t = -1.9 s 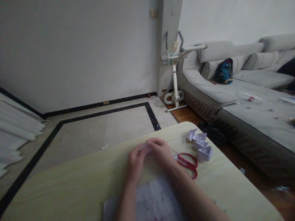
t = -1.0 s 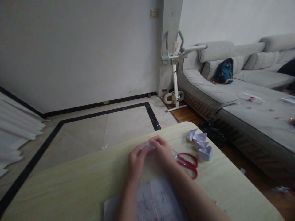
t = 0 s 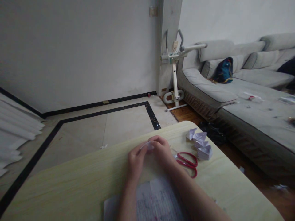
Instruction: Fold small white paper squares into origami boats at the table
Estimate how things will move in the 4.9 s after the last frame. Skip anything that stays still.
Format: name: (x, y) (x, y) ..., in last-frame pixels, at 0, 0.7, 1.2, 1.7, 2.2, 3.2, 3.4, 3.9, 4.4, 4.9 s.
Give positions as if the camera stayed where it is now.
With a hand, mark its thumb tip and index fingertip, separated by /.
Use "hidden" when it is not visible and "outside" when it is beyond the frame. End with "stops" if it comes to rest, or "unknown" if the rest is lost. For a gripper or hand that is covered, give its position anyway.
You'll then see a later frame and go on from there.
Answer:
left hand: (148, 145)/(150, 142) (148, 145)/(150, 143) (146, 144)/(148, 143) (145, 144)/(148, 142) (148, 145)/(149, 144) (144, 144)/(147, 145) (145, 144)/(146, 145) (144, 145)/(145, 147) (142, 144)/(143, 149) (142, 145)/(143, 149)
right hand: (151, 143)/(151, 143) (152, 143)/(151, 144) (149, 142)/(150, 143) (148, 142)/(149, 144) (149, 142)/(151, 144) (147, 142)/(148, 145) (148, 142)/(148, 145) (147, 142)/(147, 146) (146, 144)/(146, 149) (144, 146)/(144, 150)

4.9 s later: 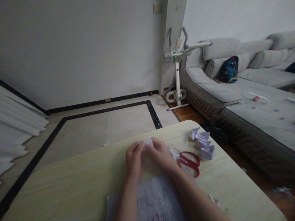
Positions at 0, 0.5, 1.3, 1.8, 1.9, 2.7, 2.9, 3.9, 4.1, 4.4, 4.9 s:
left hand: (144, 143)/(145, 147) (144, 142)/(144, 147) (142, 142)/(142, 142) (144, 142)/(144, 137) (146, 143)/(146, 137) (146, 143)/(147, 142) (146, 143)/(147, 142) (146, 143)/(149, 144) (148, 143)/(147, 142) stops
right hand: (147, 144)/(146, 148) (145, 145)/(144, 148) (147, 144)/(146, 147) (149, 143)/(148, 145) (147, 144)/(148, 145) (151, 142)/(150, 143) (152, 142)/(151, 145) (152, 144)/(150, 147) (152, 142)/(150, 145) (152, 141)/(148, 143) (151, 141)/(148, 143)

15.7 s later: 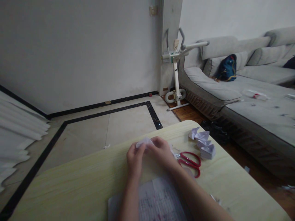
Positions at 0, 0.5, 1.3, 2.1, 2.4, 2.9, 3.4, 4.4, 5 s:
white paper origami boat: (145, 143) (144, 142) (145, 143) (145, 146) (145, 146) (146, 144) (146, 146) (149, 148) (147, 145)
left hand: (144, 143)/(144, 144) (143, 143)/(144, 147) (147, 145)/(146, 147) (150, 145)/(151, 147) (150, 146)/(151, 147) (149, 145)/(149, 146) (149, 145)/(150, 146) (150, 146)/(150, 149) (147, 144)/(148, 144)
right hand: (147, 144)/(149, 146) (146, 145)/(147, 150) (150, 144)/(151, 149) (150, 142)/(149, 145) (150, 142)/(150, 147) (151, 140)/(151, 144) (150, 141)/(151, 145) (151, 143)/(155, 150) (150, 144)/(151, 144)

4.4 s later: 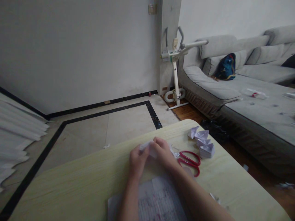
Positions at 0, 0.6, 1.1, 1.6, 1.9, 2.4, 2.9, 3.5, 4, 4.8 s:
white paper origami boat: (148, 148) (146, 144) (146, 142) stops
left hand: (150, 146)/(149, 148) (146, 144)/(147, 143) (143, 143)/(144, 140) (143, 144)/(144, 142) (141, 143)/(144, 142) (144, 143)/(146, 143) stops
right hand: (151, 142)/(155, 149) (150, 143)/(151, 143) (147, 149)/(145, 136) (144, 148)/(143, 138) (147, 146)/(146, 137) (147, 143)/(147, 141) (148, 142)/(146, 140) (148, 141)/(148, 145) (148, 144)/(146, 136) (149, 142)/(146, 138)

